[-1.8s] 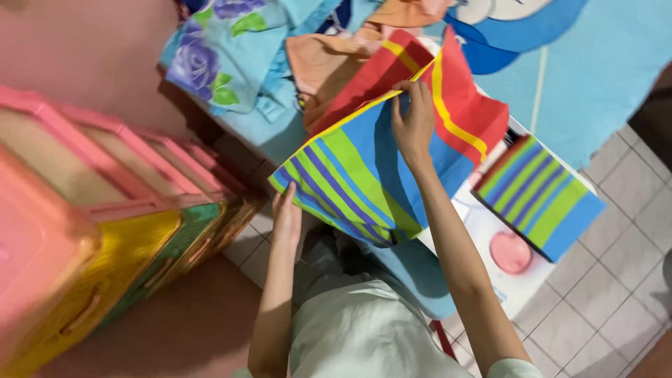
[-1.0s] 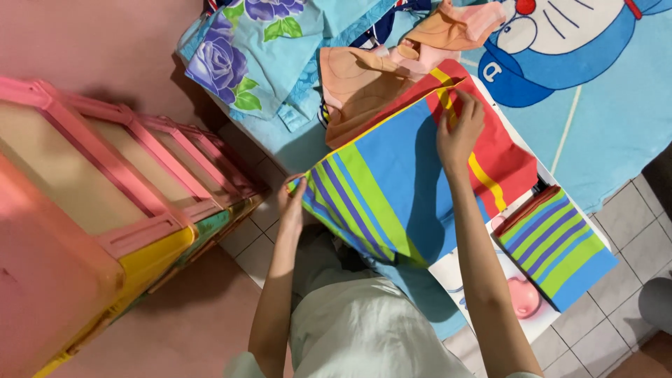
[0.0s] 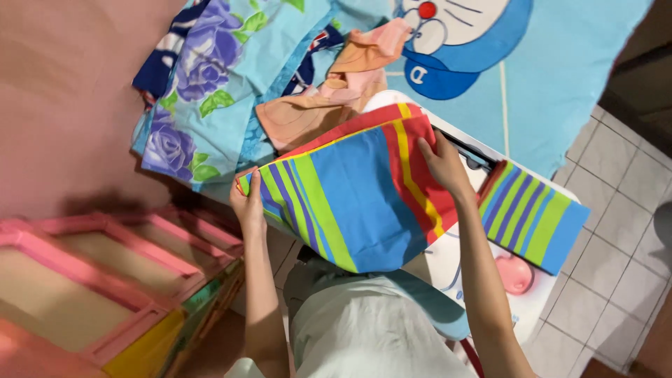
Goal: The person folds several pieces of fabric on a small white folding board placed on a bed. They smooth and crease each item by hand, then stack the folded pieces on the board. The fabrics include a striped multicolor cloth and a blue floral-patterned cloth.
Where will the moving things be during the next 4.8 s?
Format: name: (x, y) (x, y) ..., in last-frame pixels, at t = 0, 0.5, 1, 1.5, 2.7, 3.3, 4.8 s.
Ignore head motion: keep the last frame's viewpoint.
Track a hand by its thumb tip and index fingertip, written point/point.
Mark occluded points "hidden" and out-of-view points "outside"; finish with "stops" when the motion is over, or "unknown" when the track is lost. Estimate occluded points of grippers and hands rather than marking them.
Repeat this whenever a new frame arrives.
striped multicolor cloth: (352, 191) (414, 228) (435, 235) (435, 225) (457, 217) (447, 213) (448, 212)
left hand: (256, 173)/(253, 170) (325, 150)/(321, 146) (408, 127)/(409, 122) (375, 114)/(372, 116) (397, 116)/(395, 114) (385, 111)/(383, 112) (374, 162)/(370, 164)
right hand: (417, 139)/(422, 146) (531, 248)/(520, 251) (536, 255)/(540, 250) (554, 240)/(559, 223) (568, 238)/(562, 239) (564, 213)/(562, 219) (534, 258)/(522, 259)

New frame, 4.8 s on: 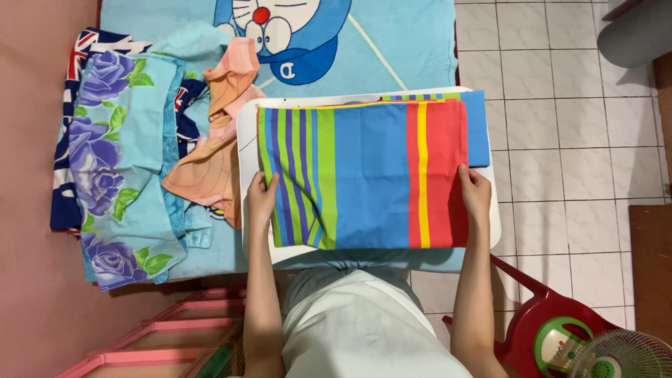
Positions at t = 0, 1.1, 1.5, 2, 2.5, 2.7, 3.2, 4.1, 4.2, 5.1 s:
striped multicolor cloth: (365, 175) (360, 177) (359, 183) (355, 189) (355, 187) (358, 189) (364, 191) (363, 186) (361, 187) (355, 200)
left hand: (276, 176)/(275, 179) (258, 231)/(258, 233) (261, 258)/(261, 260) (258, 267)/(251, 272) (254, 259)/(243, 261) (264, 236)/(250, 230) (262, 178)/(259, 176) (261, 133)/(260, 142) (262, 136)/(258, 147) (245, 166)/(241, 174)
right hand: (462, 167)/(457, 173) (464, 208)/(462, 214) (463, 243)/(461, 247) (462, 248)/(472, 245) (464, 245)/(470, 243) (457, 232)/(469, 225) (463, 181)/(470, 176) (462, 124)/(460, 135) (464, 125)/(463, 139) (457, 169)/(461, 181)

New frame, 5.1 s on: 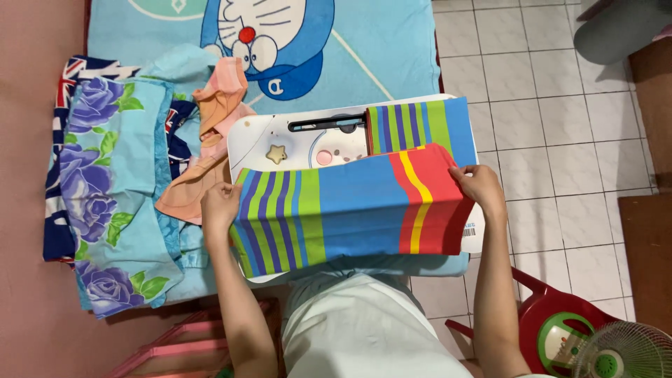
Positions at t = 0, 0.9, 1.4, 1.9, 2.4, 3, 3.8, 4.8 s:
striped multicolor cloth: (352, 210) (351, 199) (351, 202) (362, 224) (366, 238) (367, 238) (370, 238) (356, 241)
left hand: (240, 186)/(237, 194) (247, 205)/(243, 207) (249, 212)/(245, 214) (260, 239)/(258, 243) (265, 259)/(263, 265) (266, 255)/(261, 256) (265, 229)/(261, 229) (261, 284)/(261, 287)
right hand: (449, 172)/(454, 183) (454, 185)/(455, 192) (448, 192)/(454, 199) (459, 211)/(465, 217) (464, 225)/(469, 222) (460, 221)/(470, 203) (457, 210)/(449, 192) (351, 230)/(340, 212)

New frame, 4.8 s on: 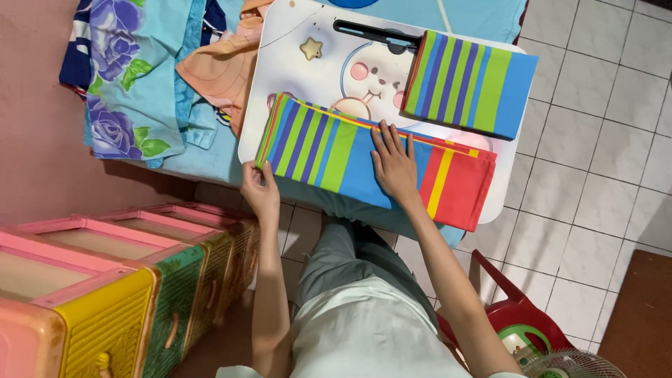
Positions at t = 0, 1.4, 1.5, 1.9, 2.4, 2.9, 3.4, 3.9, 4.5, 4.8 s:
left hand: (265, 163)/(264, 167) (362, 134)/(362, 108) (348, 121)/(343, 97) (295, 127)/(281, 102) (348, 143)/(360, 120) (362, 138)/(373, 116) stops
right hand: (373, 151)/(370, 127) (369, 140)/(372, 115) (369, 142)/(372, 116) (367, 142)/(370, 117) (366, 138)/(373, 111) (365, 141)/(374, 117) (453, 165)/(469, 146) (372, 146)/(381, 122) (377, 153)/(394, 132) (417, 173)/(433, 153)

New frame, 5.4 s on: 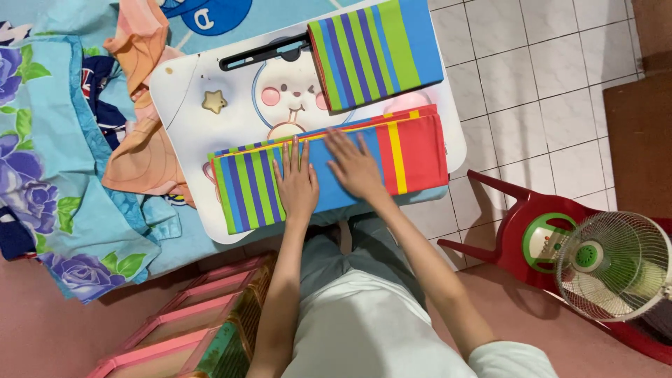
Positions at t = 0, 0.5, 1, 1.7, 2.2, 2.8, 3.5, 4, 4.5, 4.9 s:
striped multicolor cloth: (332, 170) (329, 171) (331, 169) (331, 167) (332, 170) (328, 173) (331, 177) (332, 178) (325, 184) (307, 196)
left hand: (310, 164)/(307, 140) (361, 162)/(364, 138) (261, 178)/(240, 162) (265, 189)/(243, 172) (264, 191)/(244, 174) (322, 160)/(315, 138) (323, 160)/(318, 137) (323, 160)/(318, 136) (323, 166)/(320, 137) (333, 200)/(331, 177)
right hand: (326, 162)/(322, 137) (394, 138)/(402, 112) (395, 137)/(402, 111) (331, 199)/(336, 208) (435, 178)/(433, 182) (428, 166)/(427, 128) (428, 166)/(426, 123) (425, 171)/(425, 121) (409, 182)/(409, 128) (343, 202)/(339, 144)

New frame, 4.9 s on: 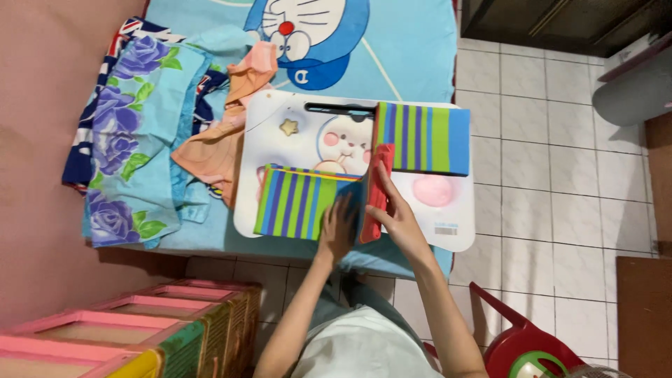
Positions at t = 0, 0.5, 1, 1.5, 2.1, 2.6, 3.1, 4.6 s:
striped multicolor cloth: (336, 205) (315, 195) (321, 188) (320, 188) (318, 189) stops
left hand: (351, 225)/(357, 204) (256, 201)/(268, 198) (283, 199)/(279, 199) (281, 205)/(273, 208) (282, 199)/(270, 187) (320, 179)/(320, 157) (302, 160)/(291, 140) (305, 171)/(295, 150)
right hand: (369, 207)/(382, 163) (266, 202)/(270, 164) (325, 224)/(336, 194) (356, 226)/(342, 204) (344, 230)/(341, 208) (349, 186)/(348, 163) (337, 176)/(342, 155) (343, 209)/(350, 191)

